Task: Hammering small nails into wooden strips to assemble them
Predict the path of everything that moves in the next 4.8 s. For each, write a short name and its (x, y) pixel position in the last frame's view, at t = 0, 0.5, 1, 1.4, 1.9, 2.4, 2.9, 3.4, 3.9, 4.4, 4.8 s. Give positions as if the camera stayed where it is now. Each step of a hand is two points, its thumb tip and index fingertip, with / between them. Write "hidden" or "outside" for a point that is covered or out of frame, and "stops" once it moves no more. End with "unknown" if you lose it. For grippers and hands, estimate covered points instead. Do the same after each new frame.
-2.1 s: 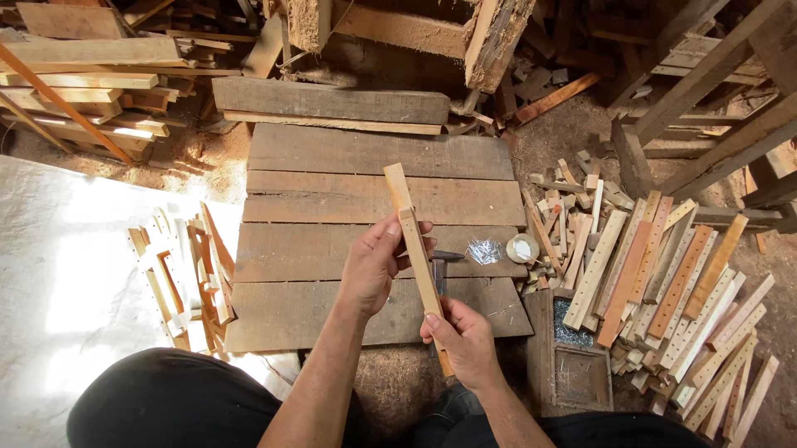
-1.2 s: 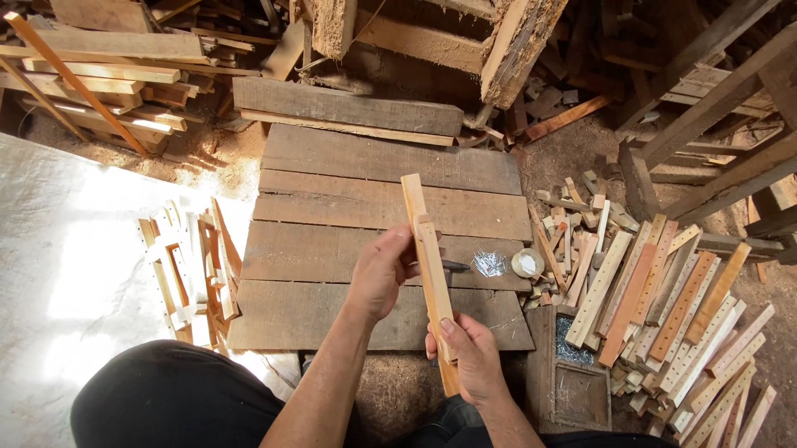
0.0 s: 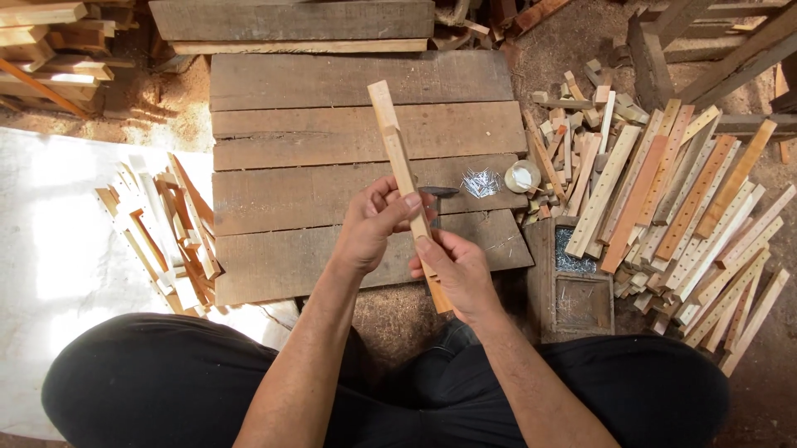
drilled wooden strip assembly: (410, 197) (404, 198) (379, 206) (380, 226) (371, 218) (380, 195) (379, 206) (376, 211) stops
small nail: hidden hidden hidden hidden hidden hidden (482, 195) (423, 195) (397, 191) (403, 209) (380, 186)
left hand: (422, 195)/(419, 183) (417, 193)/(409, 181) (375, 182)/(394, 178) (398, 213)/(385, 207) (382, 211)/(377, 209) (399, 182)/(391, 168) (420, 199)/(416, 184) (420, 187)/(424, 190) (393, 191)/(396, 193) (402, 205)/(402, 209) (381, 184)/(381, 185)
right hand: (420, 240)/(414, 239) (414, 235)/(409, 241) (401, 228)/(379, 242) (395, 203)/(398, 200) (379, 196)/(385, 201) (467, 191)/(471, 189) (481, 196)/(481, 196) (428, 194)/(424, 193) (423, 185)/(421, 179) (406, 208)/(412, 189) (416, 230)/(438, 224)

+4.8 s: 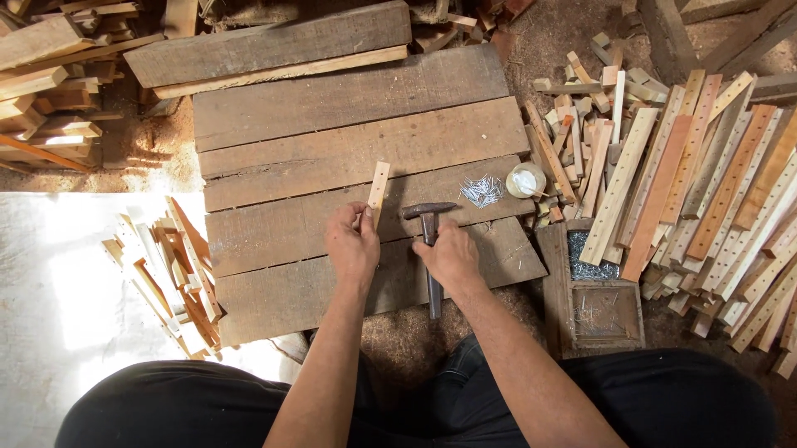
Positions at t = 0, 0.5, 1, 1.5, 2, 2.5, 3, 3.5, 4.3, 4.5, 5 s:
small dark hammer: (432, 248) (433, 248) (439, 244) (401, 223) (396, 229) (396, 225) (400, 220) (401, 218) (394, 231) (396, 229) (405, 216)
left hand: (367, 211)/(367, 211) (368, 209)/(371, 211) (371, 215)/(375, 213) (375, 216)/(378, 213) (376, 220)/(378, 215) (375, 217)/(378, 213) (383, 225)/(372, 219) (383, 222)/(375, 212) (384, 220)/(377, 222) (383, 220)/(377, 224) (384, 218)/(377, 216)
right hand: (412, 251)/(435, 241) (424, 246)/(439, 244) (426, 245)/(428, 249) (408, 240)/(404, 211) (403, 246)/(399, 217) (404, 241)/(401, 212) (405, 236)/(400, 208) (408, 236)/(402, 208) (407, 246)/(399, 218) (407, 250)/(403, 224) (412, 237)/(408, 208)

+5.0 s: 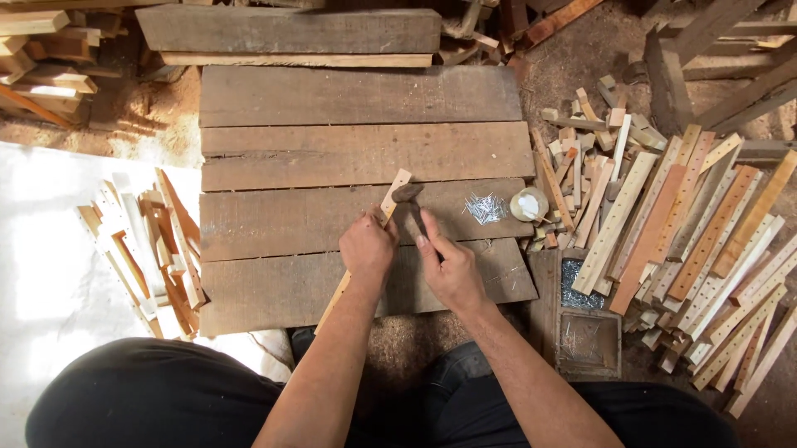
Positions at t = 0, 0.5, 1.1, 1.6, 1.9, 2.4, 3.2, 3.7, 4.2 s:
drilled wooden strip assembly: (360, 251) (362, 250) (360, 249) (360, 252) (359, 252) (359, 253) (373, 252) (373, 241) (355, 206)
small dark hammer: (418, 223) (416, 235) (424, 225) (412, 233) (410, 229) (406, 226) (431, 257) stops
left hand: (388, 222)/(380, 218) (391, 222)/(381, 227) (389, 224)/(382, 229) (388, 224)/(378, 231) (389, 223)/(379, 230) (386, 224)/(379, 232) (387, 206)/(384, 209) (351, 182)/(359, 189) (322, 185)/(298, 171)
right hand: (421, 244)/(420, 216) (418, 252)/(417, 226) (429, 248)/(428, 221) (415, 250)/(412, 225) (417, 249)/(414, 224) (411, 242)/(407, 212) (418, 246)/(420, 241) (399, 270)/(389, 267) (414, 259)/(411, 249)

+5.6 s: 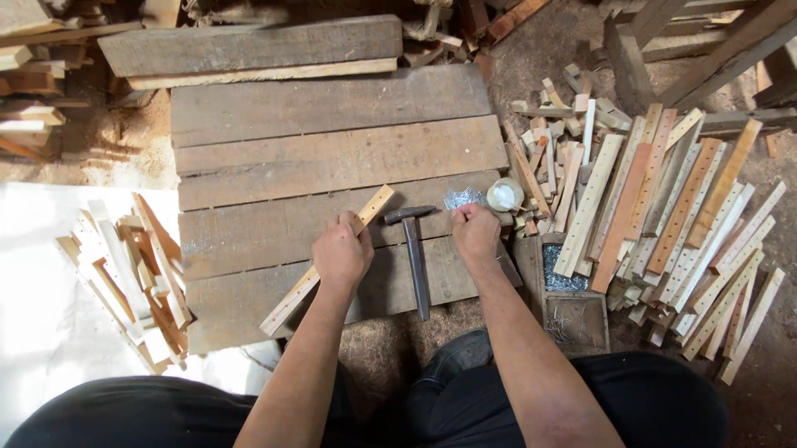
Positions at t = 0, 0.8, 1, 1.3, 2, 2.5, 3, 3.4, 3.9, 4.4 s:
small dark hammer: (415, 253) (415, 253) (415, 253) (415, 253) (415, 251) (431, 238) (385, 239) (385, 239) (394, 235) (385, 236)
small nail: hidden (441, 218) (411, 221) (387, 224) (354, 220) (361, 218) hidden hidden hidden hidden
left hand: (363, 233)/(354, 228) (400, 220)/(394, 207) (409, 224)/(410, 227) (379, 224)/(384, 224) (356, 219)/(360, 216) (360, 219)/(362, 216) (360, 223)/(365, 216) (362, 224)/(365, 217) (377, 233)/(360, 216) (367, 231)/(361, 227)
right hand: (454, 213)/(457, 211) (443, 216)/(444, 216) (423, 221)/(421, 222) (401, 219)/(401, 217) (402, 255)/(422, 248) (422, 240)/(418, 248) (391, 261)/(384, 231) (394, 262)/(389, 235) (401, 254)/(396, 224) (394, 259)/(389, 232)

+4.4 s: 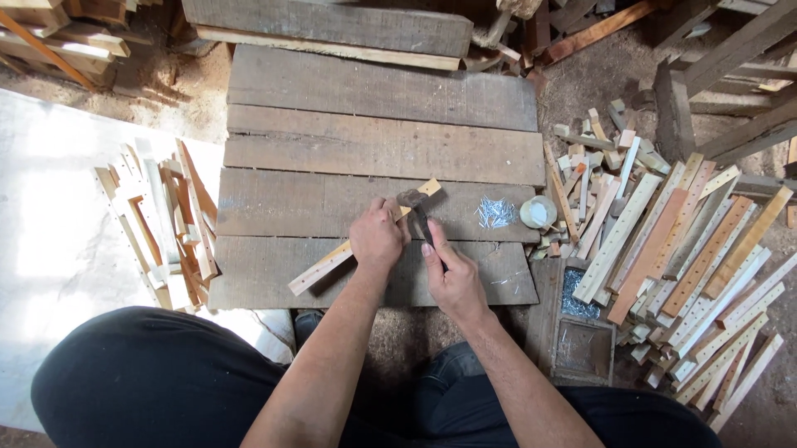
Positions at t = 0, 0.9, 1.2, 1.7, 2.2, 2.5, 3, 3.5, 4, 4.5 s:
drilled wooden strip assembly: (365, 236) (365, 237) (365, 236) (364, 239) (378, 236) (402, 247) (375, 243) (381, 249) stops
small dark hammer: (425, 228) (420, 228) (432, 229) (428, 223) (452, 247) stops
left hand: (401, 220)/(395, 215) (401, 220)/(395, 217) (402, 220)/(396, 210) (401, 223)/(395, 217) (388, 198)/(391, 209) (415, 204)/(433, 217) (420, 233)/(406, 219) (463, 254)/(463, 231) (470, 273)/(474, 258) (468, 266)/(472, 253)
right hand: (429, 252)/(430, 225) (426, 249)/(426, 220) (429, 248)/(437, 222) (430, 244)/(434, 212) (451, 247)/(455, 235) (446, 247)/(449, 242) (473, 266)/(470, 267) (511, 272)/(512, 265) (496, 253)/(499, 247) (496, 252)/(495, 249)

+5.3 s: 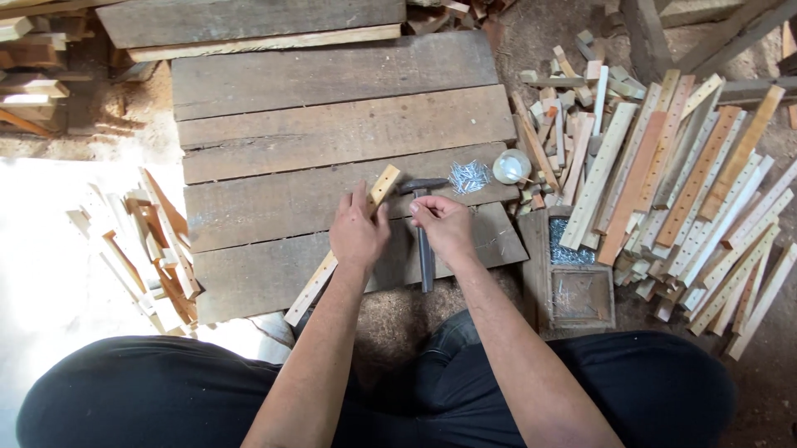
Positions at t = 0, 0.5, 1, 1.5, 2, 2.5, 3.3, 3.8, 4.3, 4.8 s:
small dark hammer: (423, 227) (423, 227) (426, 223) (445, 215) (405, 220) (408, 223) (409, 219) (404, 217) (409, 218) (400, 213)
small nail: (413, 205) (384, 202) (372, 201) (374, 201) hidden hidden hidden hidden hidden hidden
left hand: (386, 210)/(364, 186) (381, 206)/(380, 208) (373, 200)/(375, 199) (376, 205)/(377, 203) (375, 207)/(378, 202) (377, 207)/(379, 204) (381, 208)/(381, 200) (380, 210)/(379, 203) (381, 213)/(374, 207) (378, 214)/(373, 214)
right hand: (413, 204)/(414, 200) (388, 207)/(389, 189) (407, 234)/(430, 231) (431, 227)/(435, 235) (412, 242)/(409, 211) (411, 245)/(411, 214) (412, 240)/(411, 208) (406, 239)/(405, 206) (413, 240)/(412, 208) (402, 234)/(400, 201)

